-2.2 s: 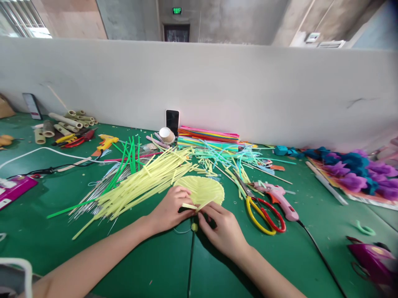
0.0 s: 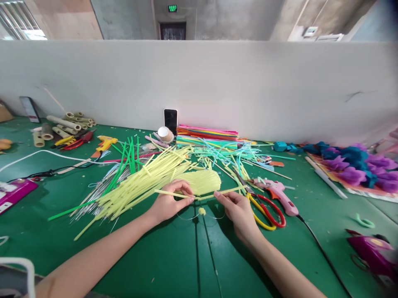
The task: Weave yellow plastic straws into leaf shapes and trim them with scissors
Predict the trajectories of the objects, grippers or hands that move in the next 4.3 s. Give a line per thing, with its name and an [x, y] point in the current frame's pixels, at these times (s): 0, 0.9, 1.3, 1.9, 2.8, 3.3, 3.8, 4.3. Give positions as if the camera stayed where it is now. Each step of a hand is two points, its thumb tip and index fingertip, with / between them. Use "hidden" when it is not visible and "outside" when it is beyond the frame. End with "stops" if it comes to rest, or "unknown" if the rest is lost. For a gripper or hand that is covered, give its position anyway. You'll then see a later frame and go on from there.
woven yellow leaf on a green stem: [198, 183] [199, 186] [198, 183] [186, 196] [186, 196] [186, 194] [188, 196] [186, 202]
single yellow straw: [199, 198] [199, 205] [204, 200] [204, 214] [205, 202] [205, 201] [209, 200] [208, 198]
left hand: [194, 200]/[192, 196] [190, 194]/[190, 192] [172, 173]/[176, 165] [183, 186]/[182, 178] [183, 185]/[183, 182] [185, 187]/[183, 182] [188, 191]/[184, 184] [186, 196]/[193, 188]
right hand: [216, 192]/[217, 200] [207, 202]/[219, 193] [213, 193]/[217, 190] [209, 205]/[208, 193] [205, 204]/[216, 183] [210, 201]/[221, 190] [215, 198]/[211, 201] [215, 198]/[212, 201]

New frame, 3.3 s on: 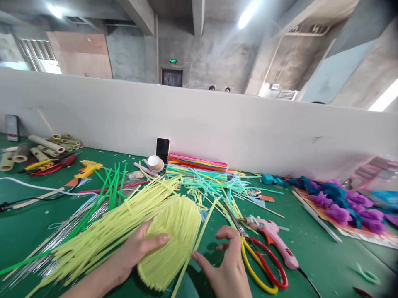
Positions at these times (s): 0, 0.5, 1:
woven yellow leaf on a green stem: [170, 242] [173, 244] [170, 255]
left hand: [170, 232]/[169, 223] [173, 239]/[169, 226] [169, 246]/[179, 233]
right hand: [198, 250]/[212, 235] [204, 248]/[200, 252] [205, 248]/[201, 251]

